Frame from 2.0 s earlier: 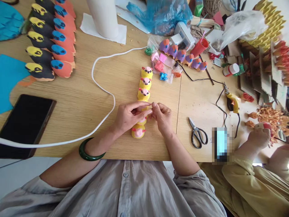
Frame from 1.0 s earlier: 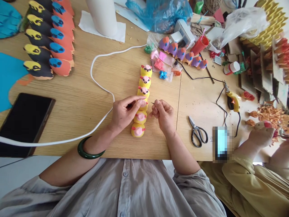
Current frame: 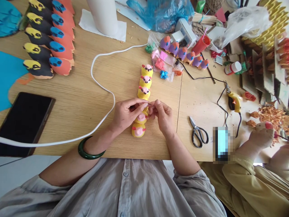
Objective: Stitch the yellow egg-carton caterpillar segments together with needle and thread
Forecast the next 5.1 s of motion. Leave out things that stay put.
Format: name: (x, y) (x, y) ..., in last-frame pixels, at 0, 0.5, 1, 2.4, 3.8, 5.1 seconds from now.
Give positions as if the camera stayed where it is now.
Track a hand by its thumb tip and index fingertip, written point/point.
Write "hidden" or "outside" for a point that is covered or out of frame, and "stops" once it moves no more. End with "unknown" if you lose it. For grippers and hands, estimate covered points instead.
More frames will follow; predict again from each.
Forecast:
right hand: (156, 99)/(150, 109) (149, 103)/(149, 109) (148, 105)/(147, 107) (149, 103)/(149, 109) (152, 101)/(151, 106) (149, 102)/(150, 104)

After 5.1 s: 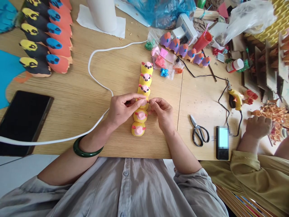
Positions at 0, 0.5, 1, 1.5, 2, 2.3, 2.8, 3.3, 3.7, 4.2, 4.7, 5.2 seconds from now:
left hand: (144, 100)/(145, 98) (146, 101)/(146, 101) (146, 102)/(148, 102) (146, 101)/(146, 102) (146, 100)/(147, 101) (143, 99)/(144, 92) (143, 107)/(145, 98) (142, 107)/(145, 99) (145, 103)/(145, 99) (143, 105)/(145, 96) (145, 102)/(144, 91) (136, 96)/(137, 86)
right hand: (149, 100)/(150, 103) (151, 100)/(151, 102) (150, 100)/(151, 103) (151, 101)/(149, 99) (150, 101)/(150, 104) (148, 102)/(149, 104) (147, 102)/(148, 104) (146, 101)/(147, 103) (149, 100)/(148, 101) (151, 97)/(150, 98) (151, 97)/(151, 96) (158, 94)/(157, 94)

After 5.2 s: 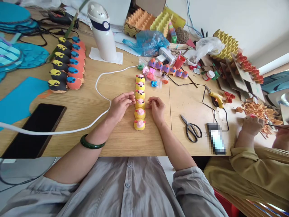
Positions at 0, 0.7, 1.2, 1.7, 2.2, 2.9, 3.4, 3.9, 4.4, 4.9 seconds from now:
small thin black clay strand: hidden hidden (141, 104) (144, 103) (146, 104) (148, 102) (151, 103) (150, 104) (149, 105) (148, 106)
left hand: (133, 101)/(134, 94) (130, 94)/(132, 90) (140, 100)/(144, 98) (142, 105)/(145, 101) (143, 107)/(146, 104) (138, 97)/(137, 101) (137, 98)/(136, 100) (135, 97)/(134, 101) (135, 102)/(138, 99) (144, 106)/(145, 105)
right hand: (151, 100)/(150, 100) (152, 101)/(150, 100) (139, 109)/(140, 106) (146, 104)/(146, 108) (145, 106)/(145, 107) (150, 100)/(147, 102) (152, 98)/(150, 108) (150, 98)/(151, 109) (151, 98)/(151, 110) (149, 100)/(149, 110)

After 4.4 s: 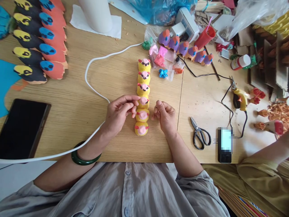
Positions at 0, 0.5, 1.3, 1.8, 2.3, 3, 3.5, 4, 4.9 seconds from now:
small thin black clay strand: (153, 108) (152, 109) (149, 110) (148, 109) (147, 110) (145, 110) (147, 108) (149, 109) (149, 109)
left hand: (135, 104)/(139, 99) (146, 110)/(148, 107) (147, 111)/(150, 110) (147, 111)/(149, 110) (144, 107)/(143, 112) (142, 105)/(142, 115) (143, 107)/(147, 107) (146, 110)/(148, 109) (143, 105)/(148, 107)
right hand: (156, 100)/(156, 112) (153, 103)/(153, 113) (153, 104)/(151, 116) (148, 107)/(149, 114) (150, 105)/(148, 112) (145, 111)/(146, 112) (149, 109)/(148, 110) (150, 108)/(147, 118) (152, 105)/(151, 114)

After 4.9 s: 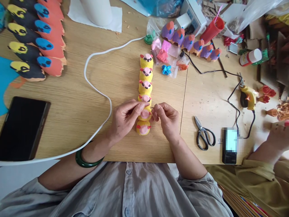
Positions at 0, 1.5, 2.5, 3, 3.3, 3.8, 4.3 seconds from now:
small thin black clay strand: (152, 108) (148, 107) (149, 108) (149, 108) (150, 107) (148, 104) (146, 102)
left hand: (145, 104)/(150, 106) (145, 105)/(143, 113) (146, 106)/(143, 117) (142, 102)/(145, 111) (148, 108)/(148, 111) (145, 104)/(145, 111) (144, 99)/(140, 112)
right hand: (154, 104)/(153, 113) (149, 108)/(148, 106) (148, 110)/(148, 105) (150, 107)/(151, 108) (149, 107)/(150, 107) (151, 107)/(145, 103) (152, 111)/(143, 100)

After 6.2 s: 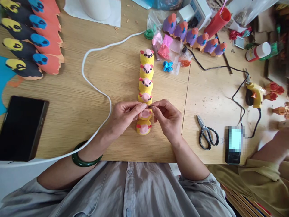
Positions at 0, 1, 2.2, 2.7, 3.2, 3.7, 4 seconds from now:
left hand: (147, 104)/(146, 113) (146, 104)/(146, 114) (150, 110)/(154, 106) (146, 109)/(153, 105) (144, 104)/(149, 101) stops
right hand: (151, 107)/(150, 107) (154, 104)/(153, 111) (153, 103)/(151, 116) (150, 105)/(150, 117) (156, 101)/(155, 111) (158, 99)/(157, 112) (158, 98)/(157, 113)

